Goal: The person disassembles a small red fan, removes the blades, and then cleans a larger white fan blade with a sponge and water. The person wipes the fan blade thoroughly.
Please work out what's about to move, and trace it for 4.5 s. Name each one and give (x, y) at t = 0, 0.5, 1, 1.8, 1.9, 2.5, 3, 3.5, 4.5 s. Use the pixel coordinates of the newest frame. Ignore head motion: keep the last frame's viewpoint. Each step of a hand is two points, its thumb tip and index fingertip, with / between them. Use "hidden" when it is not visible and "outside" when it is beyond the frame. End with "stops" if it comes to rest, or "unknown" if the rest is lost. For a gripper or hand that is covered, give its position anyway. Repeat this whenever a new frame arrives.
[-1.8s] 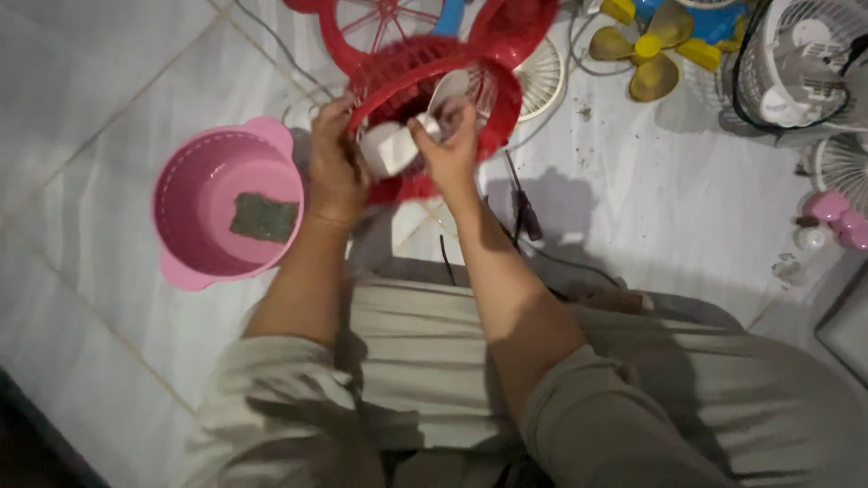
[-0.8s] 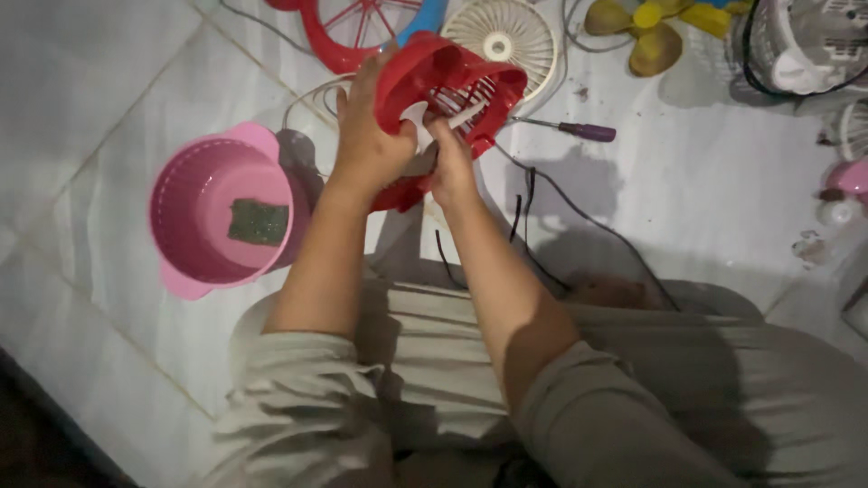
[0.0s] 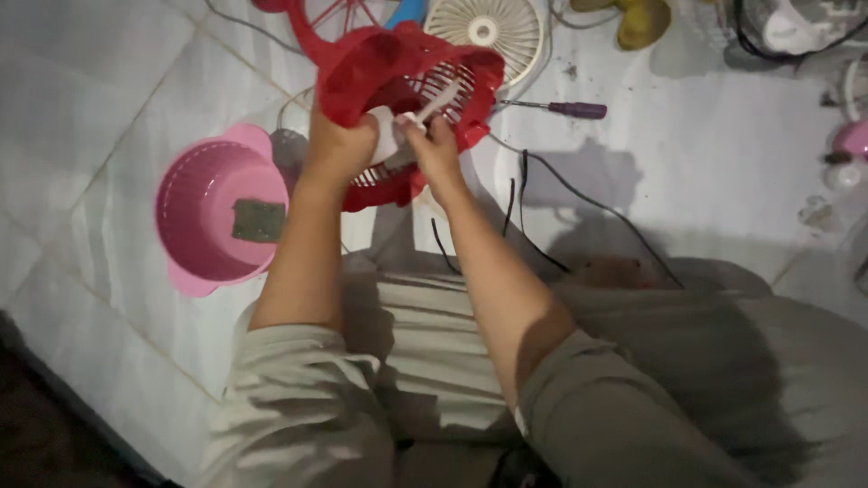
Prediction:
red plastic fan housing: (411, 113) (417, 115) (432, 119) (436, 106) (434, 106) (428, 113) (349, 67) outside (225, 64)
small white fan blade: (407, 125) (413, 134) (420, 137) (418, 130) (418, 130) (426, 129) (355, 74) outside hidden
red and blue fan frame: (353, 14) (353, 14) (353, 14) (353, 14) (353, 14) (353, 14) (353, 14) (335, 32) (307, 60)
purple screwdriver: (559, 107) (559, 107) (559, 107) (559, 107) (559, 107) (559, 107) (559, 107) (559, 107) (523, 120)
small cream fan grille: (484, 31) (484, 31) (484, 31) (484, 31) (484, 31) (484, 31) (484, 31) outside (390, 88)
left hand: (365, 113)/(360, 71) (376, 117)/(375, 64) (393, 117)/(371, 56) (400, 121)/(373, 59) (400, 121)/(371, 57) (397, 141)/(352, 63) (259, 97)/(259, 82) (230, 11)/(239, 22) (300, 75)/(298, 55)
right hand: (405, 123)/(410, 117) (406, 146)/(424, 112) (413, 150)/(423, 109) (404, 126)/(421, 116) (408, 126)/(420, 110) (415, 147)/(431, 112) (563, 118)/(573, 113) (480, 65)/(486, 23) (527, 131)/(525, 112)

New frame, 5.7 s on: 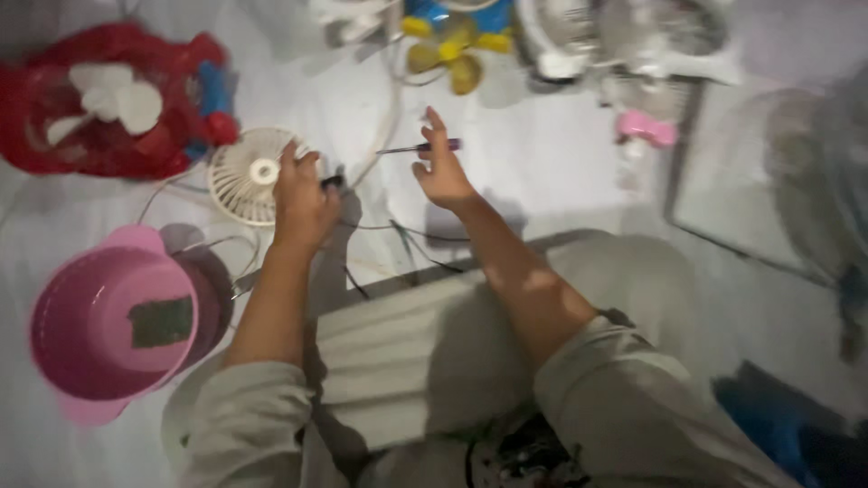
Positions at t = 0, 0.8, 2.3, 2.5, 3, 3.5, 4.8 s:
large translucent fan blade: hidden hidden (834, 188) (834, 188) (834, 188) (817, 180) outside
wire front grille with blue badge: hidden hidden hidden hidden (866, 178) (824, 188) outside
wire rear grille with open hub: hidden hidden hidden hidden (854, 188) (811, 195) outside
left hand: (331, 189)/(319, 154) (657, 205)/(681, 162) (629, 215)/(640, 192) (638, 230)/(649, 208) (742, 152)/(698, 134) (709, 172)/(701, 164) (490, 54)/(483, 52)
right hand: (417, 162)/(427, 121) (832, 287)/(823, 247) outside outside outside (807, 294)/(810, 290) (654, 96)/(639, 102)

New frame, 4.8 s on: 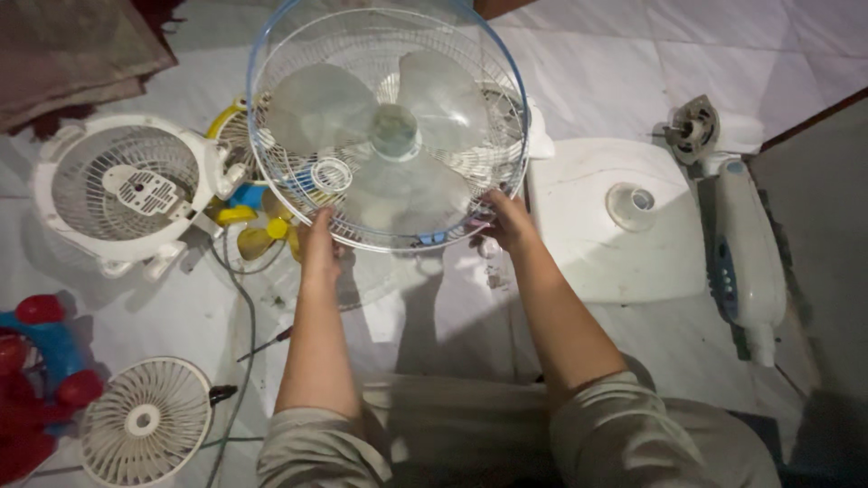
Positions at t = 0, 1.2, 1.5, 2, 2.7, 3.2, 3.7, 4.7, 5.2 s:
large translucent fan blade: (393, 131) (426, 184) stops
blue fan rim ring: (388, 115) (403, 150) stops
wire front grille with blue badge: (391, 142) (402, 171) stops
wire rear grille with open hub: (391, 152) (405, 181) stops
white fan stand with motor: (743, 244) (800, 181) (797, 192) (784, 228) (810, 217) outside outside (826, 164) (805, 158)
white square fan base: (617, 220) (617, 220) (611, 206) (636, 239) (625, 268) (654, 282) stops
left hand: (329, 210)/(324, 208) (604, 225)/(600, 176) (628, 206)/(613, 171) (645, 253)/(638, 216) (648, 273)/(629, 236) (799, 72)/(754, 69) unknown
right hand: (484, 194)/(477, 199) (727, 217)/(796, 187) (722, 224)/(787, 201) (721, 226)/(781, 204) (741, 218)/(789, 184) (758, 155)/(859, 87) (819, 91)/outside (808, 124)/outside (759, 128)/outside

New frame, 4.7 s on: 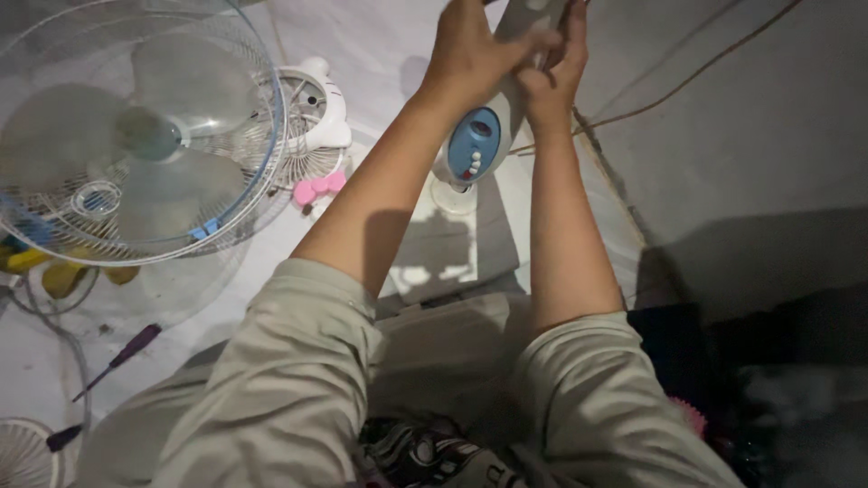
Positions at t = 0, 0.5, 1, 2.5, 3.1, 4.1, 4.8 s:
white fan stand with motor: (505, 75) (500, 74) (496, 77) (533, 90) (522, 97) (472, 195) (472, 195)
left hand: (551, 36)/outside (509, 51)/(502, 22) (510, 47)/(502, 29) (556, 81)/(529, 32) (556, 92)/(512, 23) (407, 316)/(394, 295) (260, 268)/(237, 241)
right hand: (511, 53)/outside (478, 60)/outside (471, 80)/(527, 19) (549, 2)/outside outside (501, 189)/(515, 176) (311, 279)/(308, 261)

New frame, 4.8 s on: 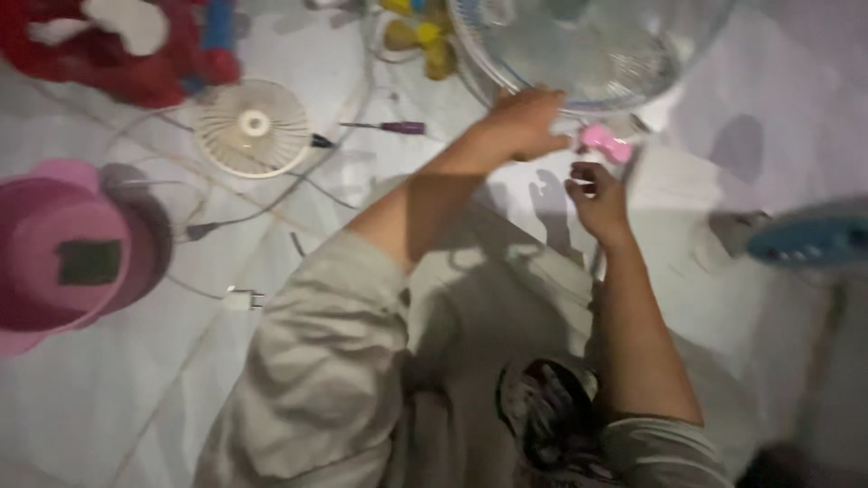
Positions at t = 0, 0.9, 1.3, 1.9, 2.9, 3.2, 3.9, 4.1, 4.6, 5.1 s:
large translucent fan blade: (576, 16) (576, 16) outside outside (641, 144) (570, 142) (582, 139) stops
blue fan rim ring: (590, 16) (590, 16) (590, 16) (590, 16) (590, 16) (590, 16) (590, 16) outside outside (735, 25)
wire front grille with blue badge: (572, 24) (572, 24) outside outside outside outside outside outside outside outside
white plastic locking ring: outside outside outside outside outside outside (493, 175) (482, 178) (509, 149) (509, 149)
left hand: (557, 145)/(551, 107) (408, 60)/(402, 37) (466, 56)/(474, 17) (463, 76)/(471, 49) (455, 32)/(462, 14) (422, 5)/outside (487, 180)/(489, 175) (480, 184)/(480, 183) (520, 124)/(522, 108) (489, 75)/(494, 76)
right hand: (568, 184)/(574, 167) (546, 74)/(568, 55) (573, 59)/(577, 68) (693, 52)/(696, 59) (701, 199)/(700, 204) (619, 196)/(620, 196) (612, 144)/(623, 134) (530, 98)/(534, 82) (548, 59)/(549, 52) (681, 115)/(678, 110)

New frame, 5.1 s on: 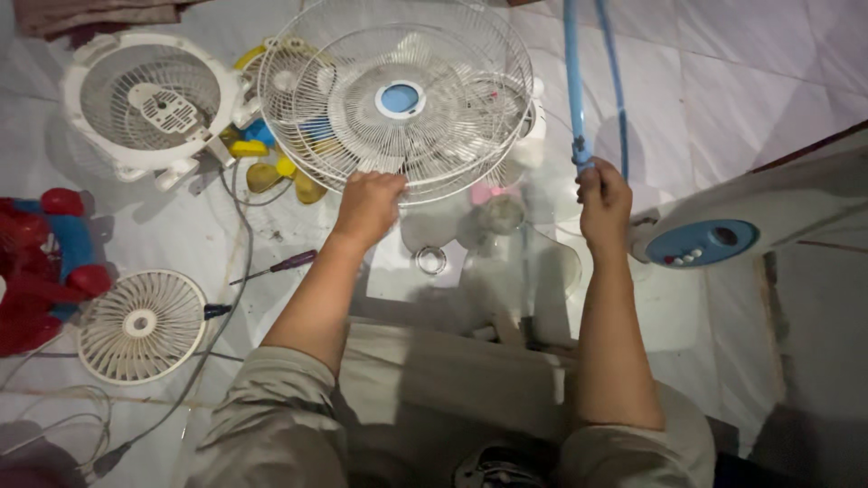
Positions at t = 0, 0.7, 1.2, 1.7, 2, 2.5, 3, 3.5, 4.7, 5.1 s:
blue fan rim ring: (597, 75) (588, 136) (602, 126) stops
wire front grille with blue badge: (399, 99) (244, 32) outside (42, 1) (242, 27) (372, 107) (444, 170) stops
wire rear grille with open hub: (401, 111) (401, 111) (397, 105) outside (782, 23) outside outside outside outside outside
left hand: (394, 195)/(400, 193) (79, 1)/outside outside outside (293, 140)/(294, 137) (399, 193)/(408, 184) (633, 174)/(616, 42) (240, 147)/(224, 113) (676, 57)/(672, 12) (715, 40)/outside
right hand: (584, 170)/(580, 163) (506, 234)/(514, 215) (400, 197)/(394, 186) (509, 85)/(545, 87) (705, 154)/(765, 152) outside outside outside/(861, 106) outside outside

